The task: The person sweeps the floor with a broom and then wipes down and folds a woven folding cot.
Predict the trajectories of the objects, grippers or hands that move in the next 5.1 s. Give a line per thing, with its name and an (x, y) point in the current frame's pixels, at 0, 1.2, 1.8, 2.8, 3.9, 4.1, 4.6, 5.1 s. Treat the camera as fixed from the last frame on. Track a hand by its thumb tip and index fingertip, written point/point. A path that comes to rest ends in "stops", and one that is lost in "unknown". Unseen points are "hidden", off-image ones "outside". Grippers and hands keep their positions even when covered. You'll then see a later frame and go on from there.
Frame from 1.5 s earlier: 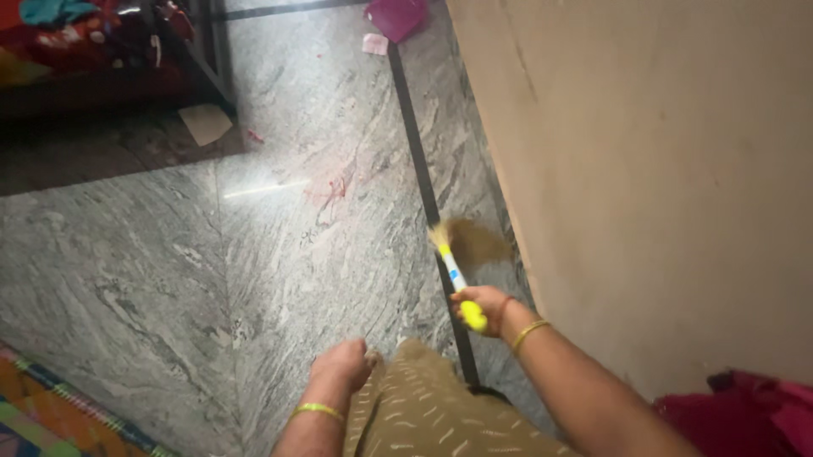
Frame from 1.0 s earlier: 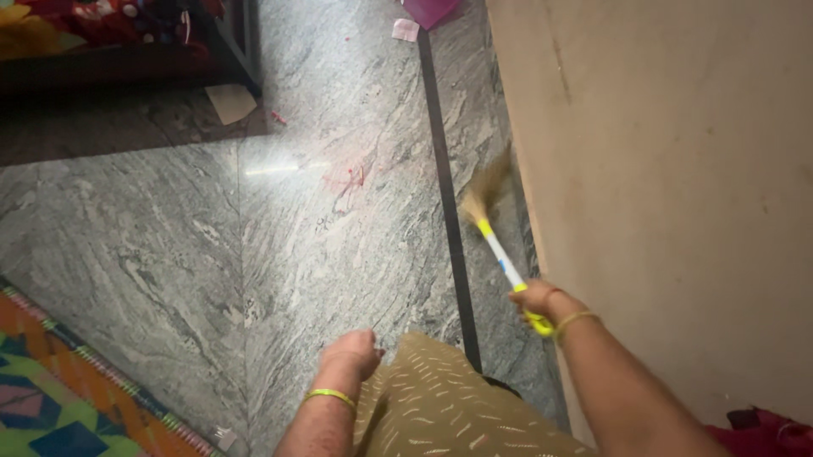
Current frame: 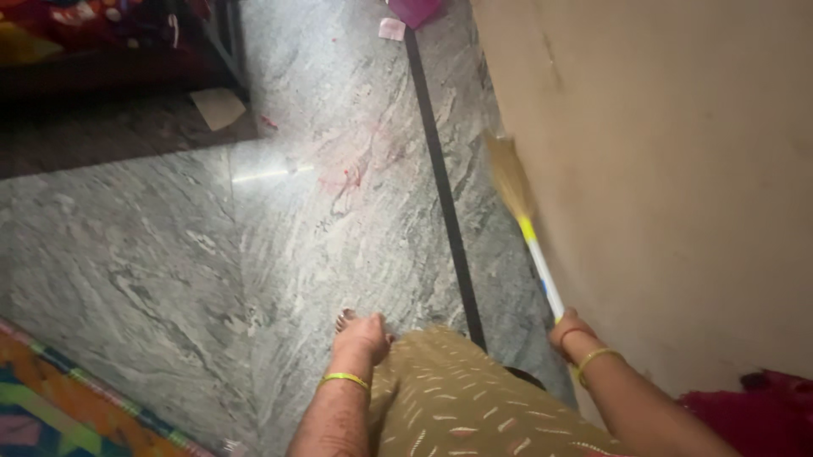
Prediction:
grass broom with yellow and white handle: (530, 239) (350, 266) (417, 197) (435, 167) (454, 160) (468, 138) (435, 165) (434, 117)
left hand: (388, 337)/(373, 319) (296, 275)/(286, 269) (298, 268)/(288, 261) (361, 215)/(352, 208) (393, 203)/(393, 205) (386, 208)/(385, 211) (353, 165)/(357, 170) (337, 142)/(339, 147)
right hand: (550, 333)/(556, 332) (360, 285)/(362, 287) (408, 272)/(411, 274) (424, 199)/(427, 202) (485, 233)/(491, 228) (490, 239)/(500, 221) (456, 281)/(468, 262) (421, 111)/(425, 118)

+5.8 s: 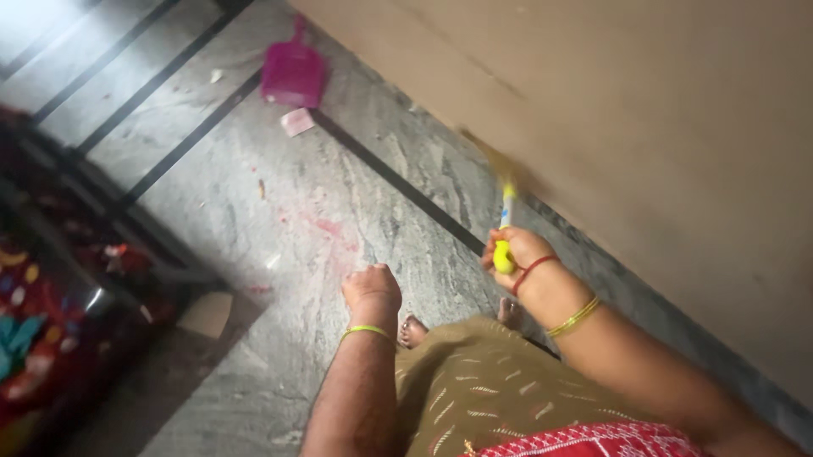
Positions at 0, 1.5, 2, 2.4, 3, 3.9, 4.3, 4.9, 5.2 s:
grass broom with yellow and white handle: (508, 199) (665, 330) (778, 420) outside (550, 231) (479, 175) (473, 152) (468, 150) (496, 124)
left hand: (383, 278)/(383, 282) (548, 364)/(546, 322) (602, 407)/(608, 362) (571, 389)/(578, 344) (503, 350)/(494, 313) (415, 276)/(400, 258) (400, 262)/(393, 249) (477, 245)/(455, 231) (482, 246)/(464, 237)
right hand: (488, 236)/(490, 238) (637, 425)/(636, 417) outside outside (565, 342)/(565, 323) (512, 240)/(516, 243) (514, 202)/(515, 210) (525, 193)/(530, 196) (550, 182)/(557, 183)

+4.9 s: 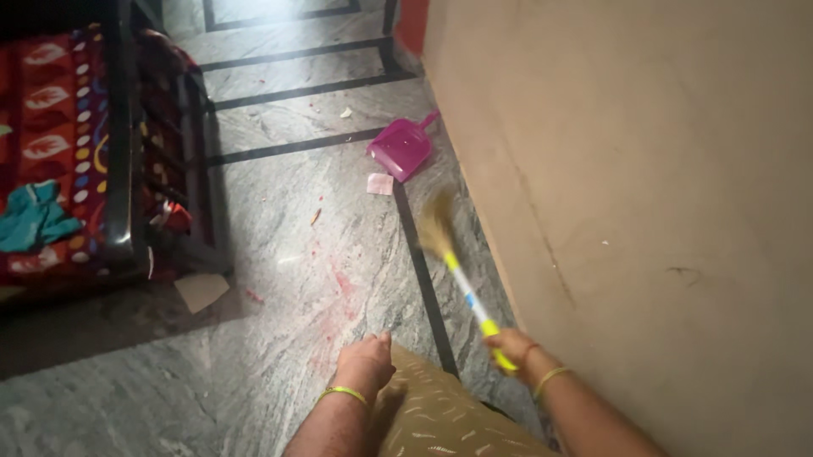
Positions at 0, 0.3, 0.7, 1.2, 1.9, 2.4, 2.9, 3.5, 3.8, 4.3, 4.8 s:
grass broom with yellow and white handle: (455, 268) (494, 259) (489, 262) (504, 252) (476, 283) (449, 215) (359, 270) outside outside outside outside
small pink and white paper scrap: (380, 184) (380, 184) (366, 190) (358, 185) (358, 185) (243, 140) hidden hidden hidden hidden hidden
left hand: (392, 369)/(384, 341) (397, 373)/(390, 352) (389, 348)/(391, 344) (385, 329)/(385, 326) (358, 328)/(355, 317) (362, 354)/(361, 343) (370, 413)/(365, 403) outside outside outside outside
right hand: (483, 340)/(487, 346) (514, 343)/(520, 348) (528, 359)/(532, 362) (510, 334)/(512, 339) (496, 341)/(498, 341) (482, 295)/(485, 293) (461, 290)/(462, 286) outside outside outside outside

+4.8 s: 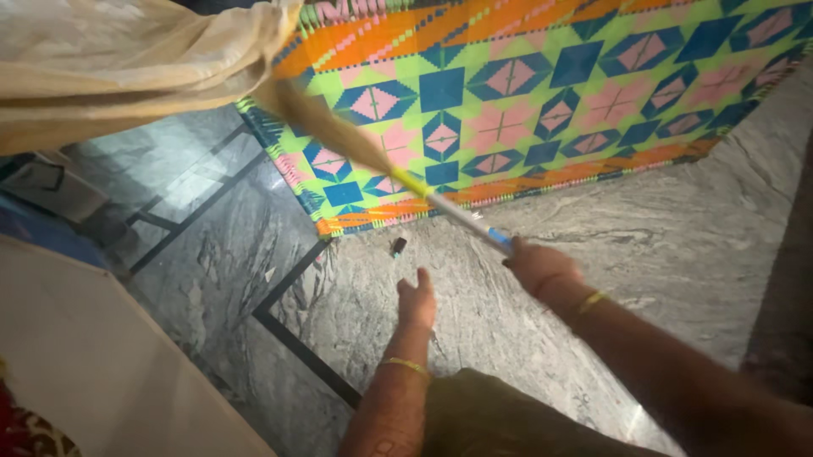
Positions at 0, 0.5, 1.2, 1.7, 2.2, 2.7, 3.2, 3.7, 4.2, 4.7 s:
grass broom with yellow and white handle: (427, 194) (475, 163) (433, 118) (213, 175) (398, 185) (427, 138) (503, 195) (429, 197) (508, 208) (601, 241)
beige floral curtain: (121, 63) (121, 63) (52, 7) outside (139, 355) (139, 355) (139, 355) (139, 355) (139, 355) hidden
left hand: (424, 269)/(401, 279) (403, 303)/(398, 298) (353, 201)/(344, 195) (296, 256)/(281, 251) (319, 256)/(308, 249) (378, 249)/(359, 225) (393, 281)/(374, 261) (379, 311)/(366, 300) (367, 303)/(348, 294) (378, 291)/(365, 279)
right hand: (506, 259)/(519, 247) (553, 211)/(566, 197) (515, 227)/(531, 207) (339, 213)/(345, 194) (485, 214)/(489, 198) (529, 185)/(533, 161) (558, 204)/(560, 204) (499, 207)/(504, 207) (573, 234)/(581, 239) (572, 303)/(582, 313)

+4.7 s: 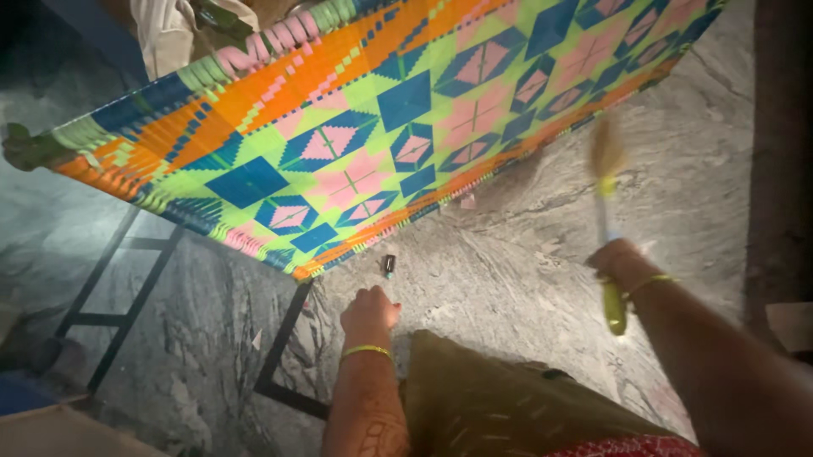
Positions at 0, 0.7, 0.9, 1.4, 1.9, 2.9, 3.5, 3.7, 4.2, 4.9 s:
grass broom with yellow and white handle: (606, 194) (469, 240) (598, 196) (701, 109) (715, 92) (738, 91) (659, 112) (617, 197) (548, 244) (554, 227)
left hand: (398, 303)/(378, 294) (409, 303)/(391, 296) (420, 295)/(399, 283) (468, 274)/(447, 266) (459, 263)/(453, 261) (468, 262)/(462, 261) (499, 268)/(486, 256) (503, 272)/(489, 260) (459, 310)/(448, 296) (399, 324)/(388, 310)
right hand: (589, 263)/(601, 270) (535, 303)/(532, 284) (619, 250)/(627, 254) (645, 193)/(647, 199) (682, 163)/(682, 174) (716, 156)/(721, 164) (637, 216)/(654, 196) (646, 253)/(644, 252) (575, 312)/(578, 304) (549, 279)/(552, 285)

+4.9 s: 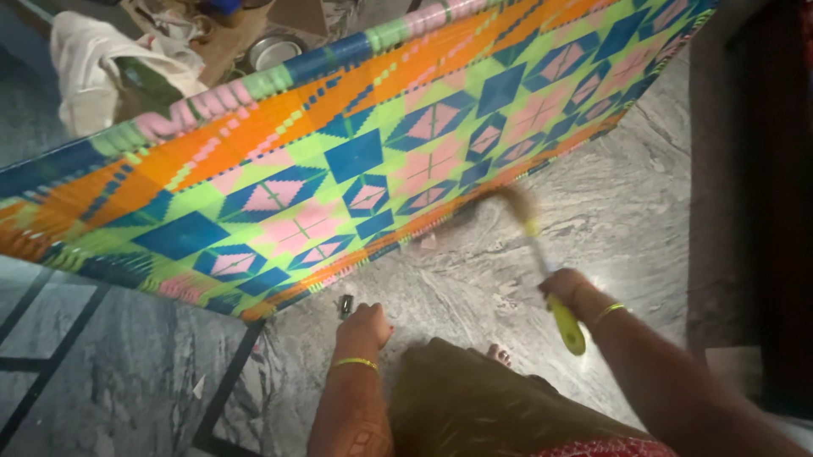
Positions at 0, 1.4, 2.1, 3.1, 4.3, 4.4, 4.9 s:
grass broom with yellow and white handle: (533, 236) (546, 189) (682, 130) (713, 138) outside outside (804, 204)
left hand: (390, 331)/(378, 318) (536, 231)/(525, 195) (592, 129)/(590, 116) (676, 102)/(681, 56) (627, 185)/(622, 187) (629, 186)/(625, 189) (654, 176)/(648, 178)
right hand: (531, 285)/(533, 291) (541, 193)/(529, 189) (627, 80)/(631, 81) (731, 118)/(735, 131) outside outside outside

